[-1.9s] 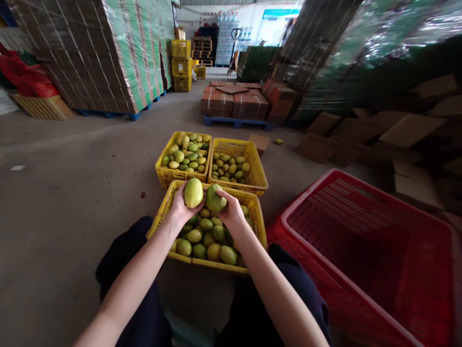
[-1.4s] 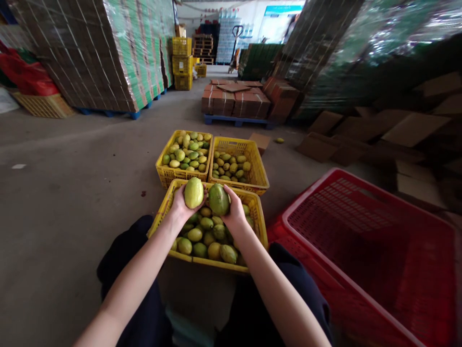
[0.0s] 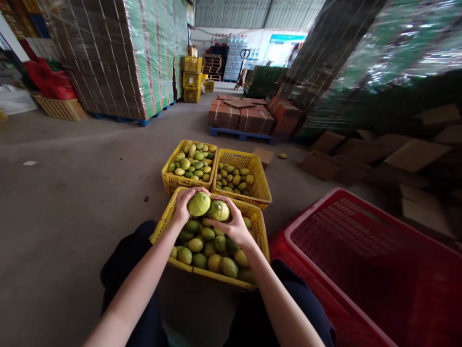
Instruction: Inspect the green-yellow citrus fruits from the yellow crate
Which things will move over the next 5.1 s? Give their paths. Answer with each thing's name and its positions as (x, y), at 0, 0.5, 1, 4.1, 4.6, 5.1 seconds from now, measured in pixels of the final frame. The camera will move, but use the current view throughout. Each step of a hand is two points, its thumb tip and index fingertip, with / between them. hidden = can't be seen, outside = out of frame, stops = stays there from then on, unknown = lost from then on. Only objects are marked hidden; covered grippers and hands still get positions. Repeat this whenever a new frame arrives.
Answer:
light green citrus fruit: (199, 203) (203, 205) (201, 206) (198, 220) (222, 212) (220, 205)
darker green citrus fruit: (219, 210) (220, 212) (220, 212) hidden (200, 204) (198, 201)
left hand: (194, 190)/(200, 194) (204, 193)/(206, 194) (195, 191)/(203, 199) unknown
right hand: (208, 221)/(213, 200) (212, 223)/(217, 202) (212, 224)/(215, 202) (200, 232)/(195, 220) (211, 215)/(227, 206) (212, 213)/(223, 199)

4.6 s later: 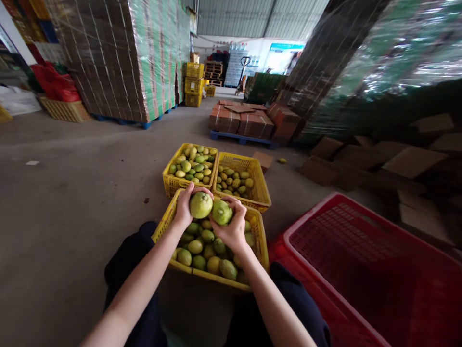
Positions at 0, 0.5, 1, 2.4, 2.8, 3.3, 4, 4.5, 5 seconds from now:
light green citrus fruit: (222, 212) (220, 205) (226, 212) (222, 212) (224, 210) (225, 207) (232, 200) (231, 202) (227, 208)
darker green citrus fruit: (201, 204) (198, 201) (199, 198) (199, 194) (203, 198) (204, 194) (210, 197) (212, 199) (196, 195)
left hand: (192, 179)/(201, 188) (188, 181)/(200, 186) (194, 186)/(205, 185) (192, 189)/(206, 188) (198, 188)/(210, 193) (205, 185)/(205, 185) (216, 208)/(215, 189) (220, 211)/(218, 190) (193, 182)/(205, 183)
right hand: (211, 216)/(227, 206) (212, 214)/(223, 200) (229, 200)/(225, 202) (224, 204)/(217, 203) (225, 199)/(214, 200) (227, 198)/(225, 199) (221, 203)/(235, 191) (221, 205)/(232, 192) (231, 196)/(225, 194)

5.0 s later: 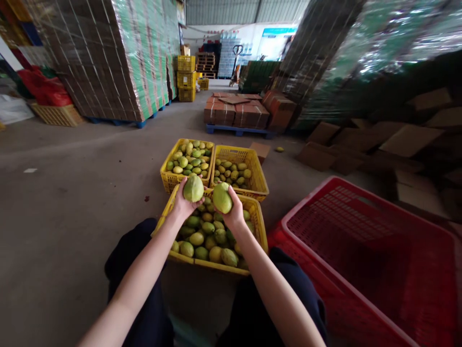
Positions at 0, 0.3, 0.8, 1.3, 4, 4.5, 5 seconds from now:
light green citrus fruit: (222, 199) (226, 196) (223, 202) (220, 202) (201, 173) stops
darker green citrus fruit: (193, 189) (196, 191) (199, 199) (201, 200) hidden hidden hidden
left hand: (188, 177)/(201, 176) (190, 182)/(200, 179) (193, 189)/(200, 182) (197, 191)/(202, 183) unknown
right hand: (226, 187)/(221, 186) (231, 190)/(225, 189) (229, 191)/(223, 187) (227, 191)/(222, 189) (264, 206)/(267, 203) (259, 209)/(260, 204) (254, 204)/(256, 200)

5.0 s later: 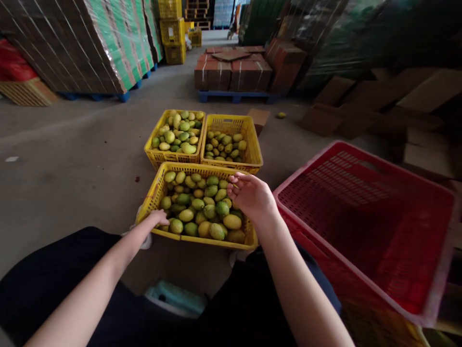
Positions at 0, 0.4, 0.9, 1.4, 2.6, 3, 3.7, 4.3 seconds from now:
small yellow citrus fruit: (164, 224) (163, 220) (214, 193) (231, 195) (197, 187) (197, 185) (196, 184) (199, 180)
large round green citrus fruit: hidden hidden hidden hidden (161, 200) (170, 180) (176, 181) (181, 181)
left hand: (175, 223)/(168, 220) (167, 227)/(165, 220) (202, 188)/(201, 163) unknown
right hand: (238, 177)/(239, 173) (233, 179)/(234, 175) (214, 173)/(206, 180) (227, 178)/(228, 179) (191, 183)/(198, 180) (192, 181)/(192, 183) (206, 170)/(185, 194) (202, 167)/(200, 174)

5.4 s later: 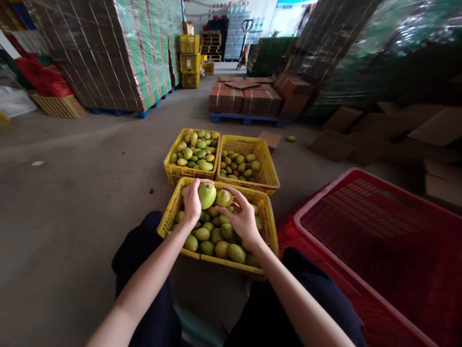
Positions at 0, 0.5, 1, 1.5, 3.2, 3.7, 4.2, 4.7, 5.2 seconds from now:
small yellow citrus fruit: (224, 198) (224, 199) (222, 196) (227, 199) (231, 201) (221, 193) (204, 191) (197, 193) (202, 197)
large round green citrus fruit: (206, 195) (208, 195) (203, 192) (202, 192) (203, 193) (211, 199) (201, 211) (218, 195) (219, 200)
left hand: (198, 177)/(211, 186) (202, 177)/(211, 187) (197, 180)/(205, 183) (198, 179)/(205, 181) (198, 178)/(211, 179) (206, 184)/(215, 180) (198, 179)/(205, 182) (187, 173)/(193, 183) (198, 179)/(205, 192)
right hand: (215, 206)/(221, 189) (217, 208)/(221, 190) (226, 195)/(226, 192) (229, 189)/(224, 191) (232, 182)/(227, 192) (210, 195)/(213, 184) (193, 221)/(193, 201) (208, 203)/(220, 182) (208, 207)/(217, 186)

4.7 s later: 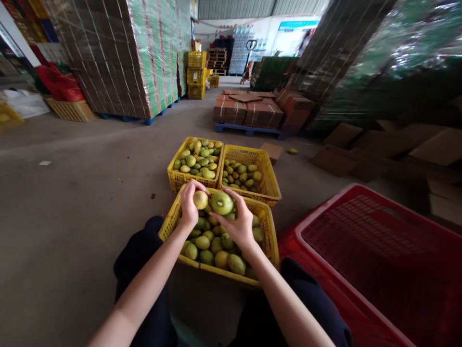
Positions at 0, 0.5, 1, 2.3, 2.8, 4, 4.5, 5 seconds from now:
large round green citrus fruit: (221, 202) (222, 208) (221, 209) (226, 207) (228, 208) (230, 206) (229, 207) (226, 205)
left hand: (191, 180)/(197, 190) (202, 187)/(208, 199) (201, 187)/(210, 201) (203, 191)/(208, 189) (202, 185)/(213, 183) (202, 185)/(207, 186) stops
right hand: (211, 210)/(223, 191) (210, 214)/(220, 194) (211, 213)/(221, 194) (227, 196)/(223, 198) (230, 192)/(227, 196) (236, 191)/(233, 195) (236, 196)/(229, 199) (233, 192)/(224, 196)

